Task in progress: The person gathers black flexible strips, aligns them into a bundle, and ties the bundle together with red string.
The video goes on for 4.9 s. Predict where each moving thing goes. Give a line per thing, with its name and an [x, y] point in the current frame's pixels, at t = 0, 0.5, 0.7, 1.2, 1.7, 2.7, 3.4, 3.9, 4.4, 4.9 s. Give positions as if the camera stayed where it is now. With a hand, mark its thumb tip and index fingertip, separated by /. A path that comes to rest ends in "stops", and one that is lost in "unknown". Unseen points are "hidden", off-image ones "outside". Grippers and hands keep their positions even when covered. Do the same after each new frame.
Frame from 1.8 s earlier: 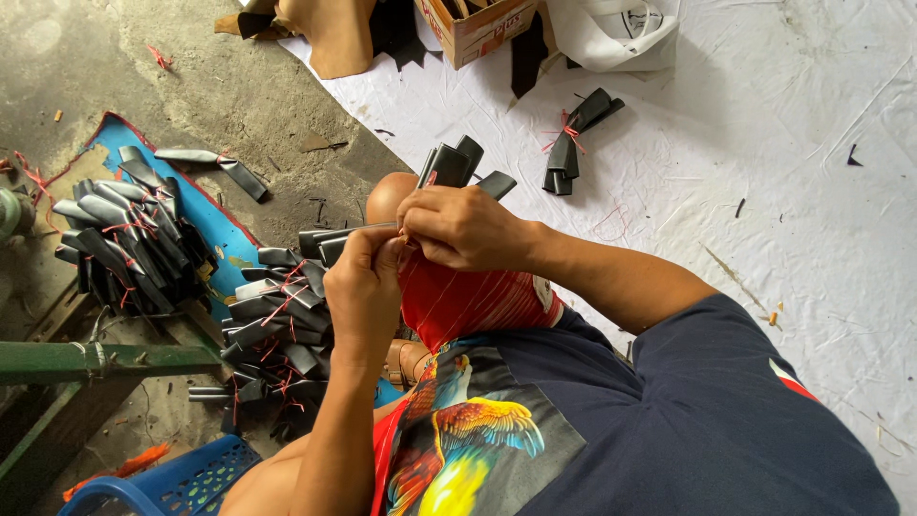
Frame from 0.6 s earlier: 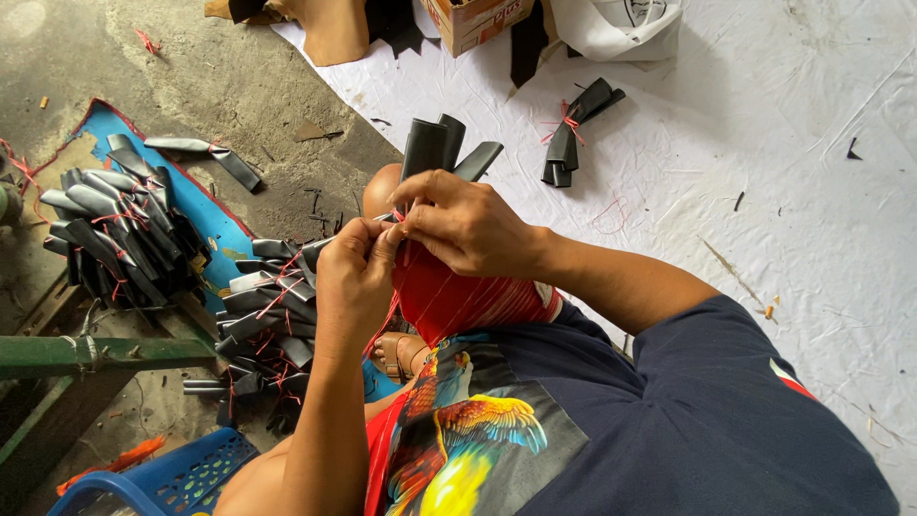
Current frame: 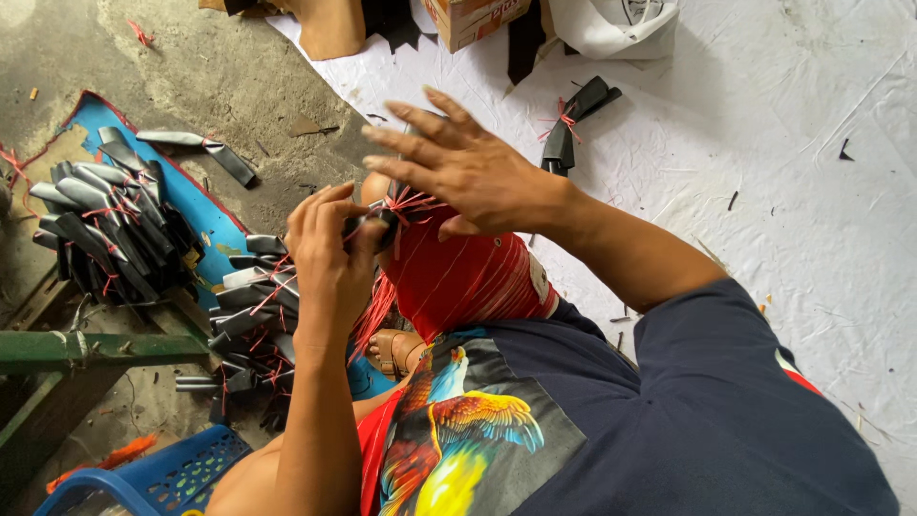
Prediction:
bundle of black strips tied with red string: [390, 208] [427, 177] [564, 102] [572, 131] hidden hidden hidden [587, 125] stops
bundle of folded black strips: hidden hidden hidden hidden hidden [274, 307] [265, 302] [213, 310] [196, 311] [187, 338]
left hand: [382, 230]/[359, 213] [386, 233]/[335, 161] [315, 230]/[265, 197] [267, 320]/[246, 307] [240, 271]/[214, 264] [110, 389]/[110, 390] [140, 402]/[141, 404] [230, 315]/[223, 316] [210, 307]/[206, 312] [200, 335]/[198, 340]
right hand: [448, 244]/[372, 161] [479, 201]/[468, 167] [547, 137]/[563, 105] [568, 160]/[583, 149] [375, 147]/[361, 128] [286, 309]/[281, 289] [277, 307]/[276, 295] [218, 312]/[212, 306] [189, 230]/[197, 232] [173, 202]/[186, 213]

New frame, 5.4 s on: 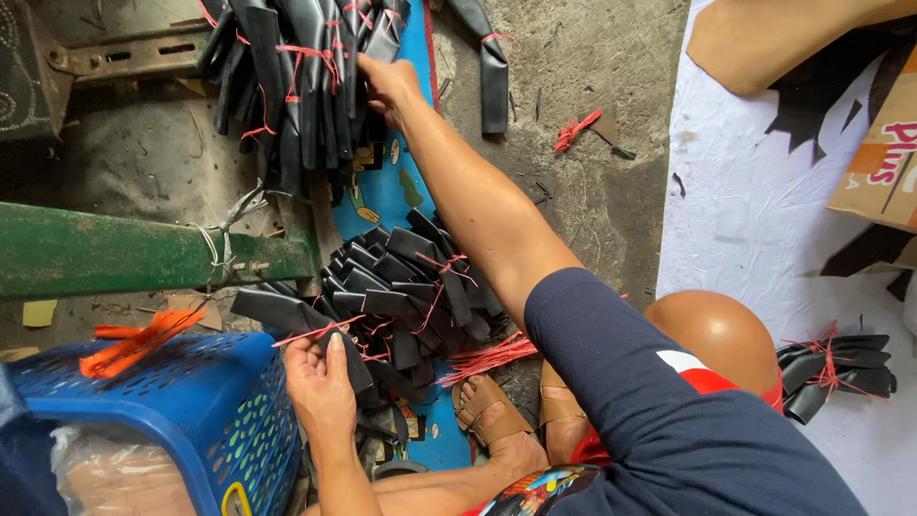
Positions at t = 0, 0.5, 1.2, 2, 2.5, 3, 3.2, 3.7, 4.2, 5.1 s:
bundle of folded black strips: [315, 330] [311, 336] [322, 328] [352, 309] [359, 308] [372, 312] [371, 329] [356, 347] [380, 369] [363, 357]
folded black strip with red tie: hidden hidden hidden hidden [470, 76] [489, 75] [493, 123] [419, 324] [423, 362] hidden
left hand: [335, 340]/[323, 334] [332, 347]/[319, 339] [341, 340]/[326, 337] [374, 321]/[361, 323] [381, 327]/[369, 316] [400, 326]/[387, 309] [398, 344]/[384, 321] [386, 364]/[362, 340] [411, 387]/[389, 358] [368, 347]/[367, 344]
right hand: [349, 55]/[360, 70] [344, 69]/[395, 65] [431, 77]/[454, 41] [417, 67]/[436, 73] [469, 70]/[488, 64] [516, 99]/[518, 76] [507, 168]/[511, 133] [463, 370]/[443, 335] [461, 401]/[449, 371] [414, 362]/[421, 349]

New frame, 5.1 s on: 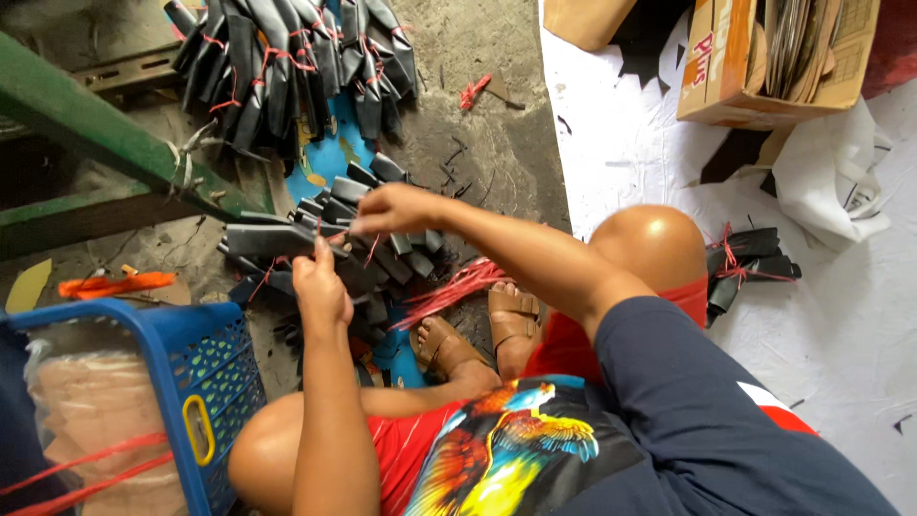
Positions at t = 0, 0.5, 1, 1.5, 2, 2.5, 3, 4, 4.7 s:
bundle of folded black strips: [315, 241] [304, 228] [303, 210] [259, 238] [212, 309] [84, 397] [108, 366] [320, 287] [296, 260]
folded black strip with red tie: [400, 34] [400, 34] [421, 4] [268, 158] hidden hidden hidden hidden hidden
left hand: [320, 239]/[322, 247] [314, 228]/[325, 231] [317, 215]/[330, 213] [273, 233]/[276, 228] [214, 288]/[229, 278] [88, 375]/[81, 368] [114, 349]/[97, 348] [296, 307]/[333, 260] [296, 267]/[312, 289]
right hand: [354, 227]/[362, 226] [406, 66]/[422, 64] [422, 16]/[429, 12] [313, 177]/[301, 159] [266, 312]/[241, 299] [309, 306]/[316, 284] [329, 323]/[332, 312] [345, 331]/[339, 274] [393, 225]/[387, 222]

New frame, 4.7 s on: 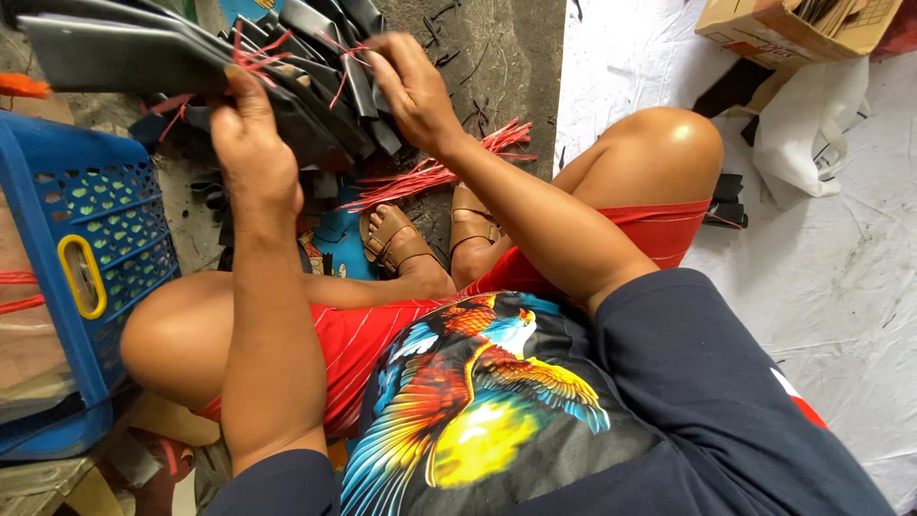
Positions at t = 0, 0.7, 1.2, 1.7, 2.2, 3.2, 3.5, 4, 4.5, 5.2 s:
bundle of folded black strips: [236, 69] [215, 73] [241, 76] [339, 98] [359, 94] [316, 93] [359, 126] [546, 229] [599, 218] [562, 243]
piece of red string: hidden [441, 169] [397, 0] [338, 127] [335, 134] [313, 104] [345, 145] [437, 179] [565, 228] [551, 239]
left hand: [236, 75]/[256, 119] [217, 77]/[213, 51] [275, 92]/[278, 86] [394, 119]/[392, 109] [385, 137]/[389, 124] [272, 87]/[328, 137] [344, 115]/[387, 119] [500, 258]/[484, 260] [577, 216]/[553, 214] [555, 238]/[518, 225]
right hand: [374, 57]/[364, 55] [426, 175]/[423, 174] [438, 33]/[420, 15] [371, 118]/[381, 131] [381, 124]/[405, 157] [388, 94]/[393, 119] [397, 121]/[402, 133] [474, 191]/[501, 180] [598, 260]/[604, 257] [579, 270]/[591, 259]

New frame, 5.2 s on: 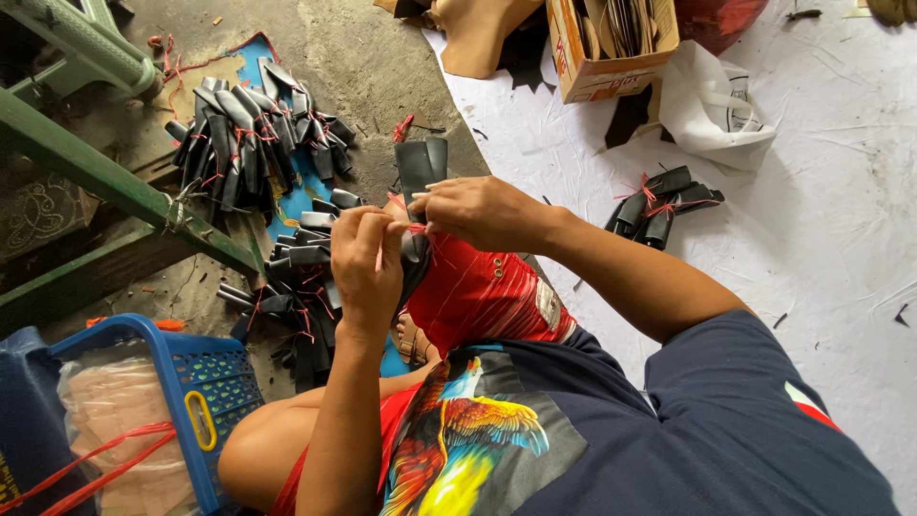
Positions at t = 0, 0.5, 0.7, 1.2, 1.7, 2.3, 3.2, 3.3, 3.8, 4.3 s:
bundle of folded black strips: [413, 222] [412, 236] [407, 238] [406, 244] [405, 224] [408, 232] [411, 224] [413, 225] [403, 221] [427, 232]
piece of red string: [404, 222] [413, 228] [408, 218] [397, 229] [404, 224] [404, 221] [406, 231] [408, 234] [395, 233] [403, 250]
left hand: [405, 220]/[395, 229] [414, 223]/[406, 230] [413, 212]/[407, 224] [410, 223]/[398, 227] [389, 210]/[378, 228] [391, 217]/[394, 206] [368, 216]/[373, 218] [372, 216]/[373, 220] [365, 220]/[357, 223] [403, 221]/[411, 230]
right hand: [421, 228]/[436, 224] [412, 215]/[425, 215] [414, 212]/[426, 212] [414, 239]/[439, 244] [405, 197]/[405, 200] [411, 206]/[405, 209] [456, 242]/[459, 246] [463, 244]/[465, 251] [432, 276]/[439, 273] [406, 297]/[415, 293]

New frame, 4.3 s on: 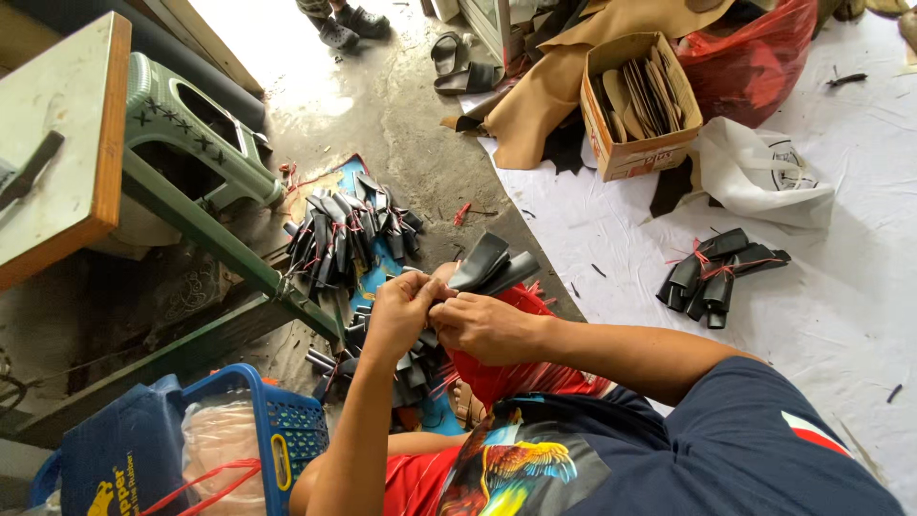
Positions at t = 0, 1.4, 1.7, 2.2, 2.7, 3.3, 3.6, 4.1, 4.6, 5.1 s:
bundle of folded black strips: [458, 287] [441, 271] [447, 271] [452, 274] [457, 275] [460, 271] [457, 272] [452, 269] [441, 238] [571, 216]
piece of red string: [438, 301] [447, 271] [450, 268] [462, 275] [461, 278] [459, 276] [466, 272] [459, 272] [435, 259] [572, 218]
left hand: [440, 278]/[446, 286] [446, 275]/[451, 280] [450, 277]/[453, 284] [458, 279]/[458, 277] [456, 279]/[463, 286] [460, 283]/[466, 291] [454, 287]/[456, 288] [453, 298]/[438, 290] [469, 275]/[441, 258] [525, 272]/[500, 241]
right hand: [439, 338]/[448, 338] [459, 279]/[450, 277] [461, 280]/[458, 282] [467, 280]/[468, 280] [465, 292]/[460, 276] [468, 287]/[471, 287] [474, 262]/[478, 258] [477, 313]/[463, 243] [496, 307]/[502, 266] [592, 288]/[595, 226]

